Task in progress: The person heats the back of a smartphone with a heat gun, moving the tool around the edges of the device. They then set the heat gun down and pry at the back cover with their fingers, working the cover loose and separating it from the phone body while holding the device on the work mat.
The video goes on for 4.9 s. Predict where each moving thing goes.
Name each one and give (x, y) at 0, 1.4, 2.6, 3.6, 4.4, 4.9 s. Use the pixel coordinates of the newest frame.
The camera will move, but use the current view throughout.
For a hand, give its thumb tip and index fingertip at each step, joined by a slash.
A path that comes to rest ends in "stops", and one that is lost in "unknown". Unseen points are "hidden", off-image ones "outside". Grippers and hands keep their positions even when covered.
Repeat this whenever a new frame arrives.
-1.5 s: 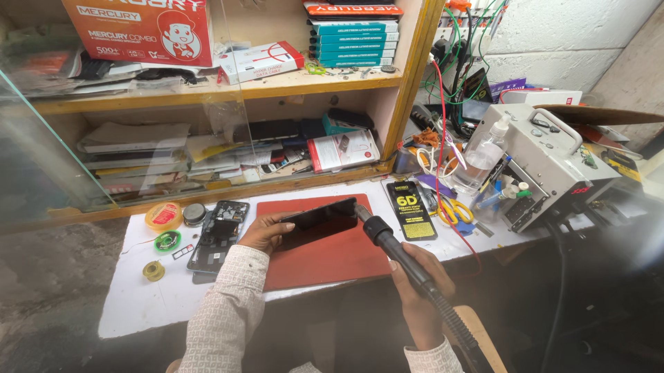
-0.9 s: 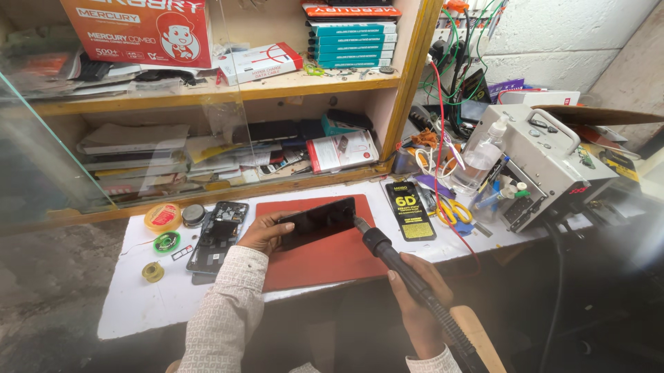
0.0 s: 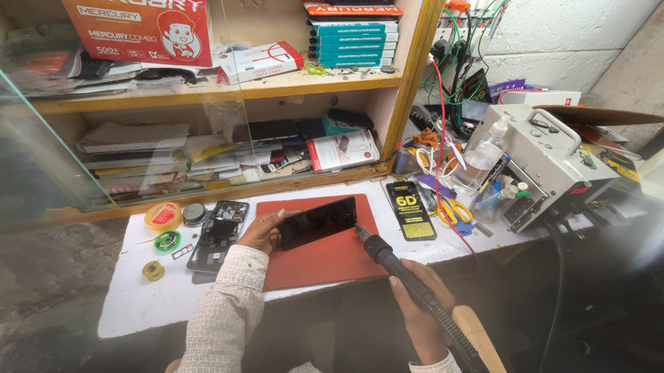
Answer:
black smartphone screen: (317, 223) (314, 223) (308, 225) (303, 223) (300, 224) (298, 224)
black heat gun with hose: (404, 275) (376, 282) (353, 290) (329, 296) (315, 294) (305, 293)
left hand: (282, 210)/(298, 212) (279, 208)/(295, 211) (271, 210)/(290, 214) (265, 207)/(285, 213) (256, 202)/(282, 213) (245, 199)/(280, 215)
right hand: (395, 279)/(403, 262) (370, 289)/(378, 269) (347, 299)/(356, 278) (324, 307)/(332, 284) (310, 308)/(317, 284) (301, 305)/(309, 282)

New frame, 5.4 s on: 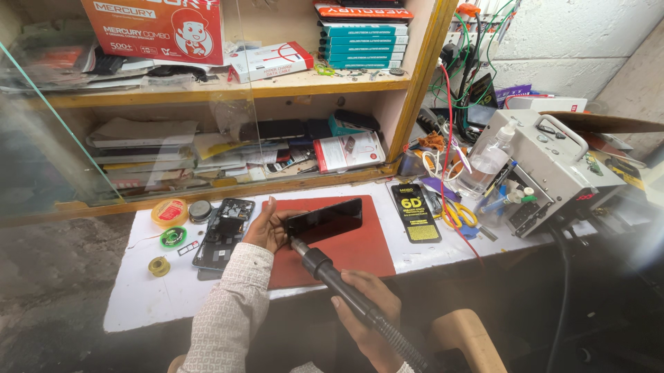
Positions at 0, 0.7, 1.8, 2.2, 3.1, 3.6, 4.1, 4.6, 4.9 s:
black smartphone screen: (324, 222) (321, 223) (317, 224) (316, 224) (314, 227) (346, 228) (345, 228) (348, 227) (349, 225)
black heat gun with hose: (341, 287) (339, 286) (333, 283) (332, 282) (342, 279) (406, 275) (413, 271) (426, 265) (432, 263)
left hand: (268, 196)/(305, 212) (262, 197)/(302, 212) (256, 198)/(297, 211) (256, 198)/(296, 211) (286, 225)/(298, 217) (320, 221)/(329, 213) (323, 235)/(328, 217) (325, 232)/(332, 215) (315, 234)/(332, 214)
right hand: (337, 299)/(345, 275) (333, 299)/(342, 274) (327, 295)/(336, 271) (326, 293)/(335, 271) (337, 289)/(348, 268) (402, 282)/(413, 261) (407, 279)/(417, 258) (419, 272)/(429, 254) (425, 269)/(436, 251)

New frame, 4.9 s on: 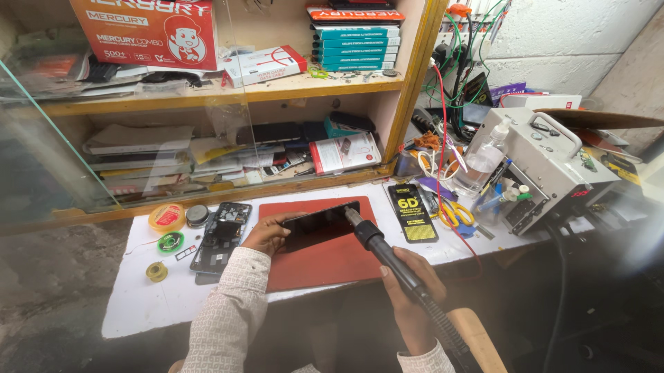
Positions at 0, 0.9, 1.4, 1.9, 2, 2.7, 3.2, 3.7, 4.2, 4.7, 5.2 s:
black heat gun with hose: (392, 261) (402, 259) (403, 266) (403, 264) (404, 265) (405, 269) (404, 271) (406, 271) (407, 275) (406, 275) (401, 276)
left hand: (287, 233)/(304, 213) (275, 225)/(301, 215) stops
right hand: (385, 267)/(397, 249) (395, 266)/(407, 249) (395, 271)/(406, 254) (395, 270)/(406, 252) (395, 271)/(406, 253) (396, 274)/(406, 256) (396, 276)/(406, 258) (398, 275)/(408, 257) (398, 279)/(408, 262) (398, 279)/(406, 263) (393, 280)/(402, 263)

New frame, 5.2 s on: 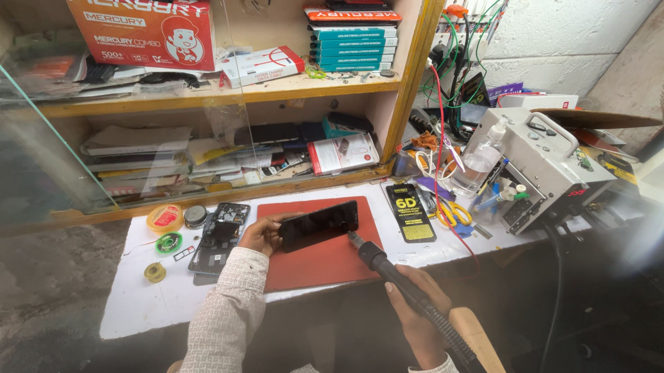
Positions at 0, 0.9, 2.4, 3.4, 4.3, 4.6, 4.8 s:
black heat gun with hose: (398, 281) (385, 284) (367, 291) (351, 294) (343, 291) stops
right hand: (391, 285)/(399, 268) (379, 291)/(387, 271) (361, 298)/(368, 277) (347, 305)/(354, 281) (337, 302)/(345, 279) stops

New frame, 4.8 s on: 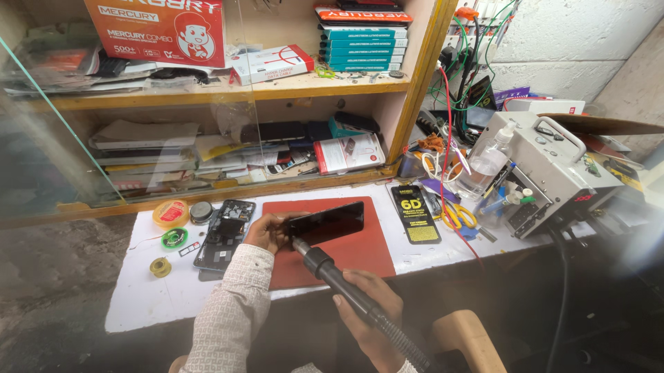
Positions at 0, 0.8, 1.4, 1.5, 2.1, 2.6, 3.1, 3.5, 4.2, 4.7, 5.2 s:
black heat gun with hose: (343, 287) (344, 278) (346, 275) (347, 275) (354, 273) (358, 272) (360, 267) (363, 270) (373, 265) (379, 261) (385, 260)
left hand: (278, 217)/(306, 212) (276, 215)/(303, 204) (276, 216)/(302, 203) (276, 215)/(302, 203) (277, 217)/(302, 205) (276, 216)/(303, 204) (283, 217)/(304, 201) (287, 226)/(302, 207) (293, 224)/(302, 211) stops
right hand: (339, 298)/(347, 275) (336, 288)/(345, 266) (340, 285)/(350, 263) (341, 285)/(351, 263) (347, 282)/(357, 261) (352, 280)/(362, 260) (354, 274)/(365, 254) (353, 275)/(365, 254) (365, 271)/(376, 251) (372, 267)/(383, 248) (376, 265)/(389, 247)

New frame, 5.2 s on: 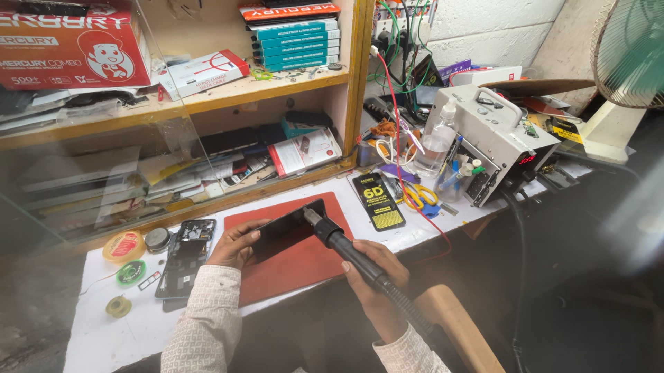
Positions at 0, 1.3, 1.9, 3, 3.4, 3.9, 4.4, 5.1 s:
black heat gun with hose: (355, 257) (369, 249) (371, 256) (375, 267) (375, 268) (370, 270) (364, 276) (356, 279)
right hand: (347, 263)/(356, 244) (362, 255)/(372, 236) (363, 260)/(373, 242) (366, 271)/(374, 253) (366, 272)/(374, 254) (362, 275)/(371, 257) (357, 282)/(365, 263) (349, 287)/(356, 267)

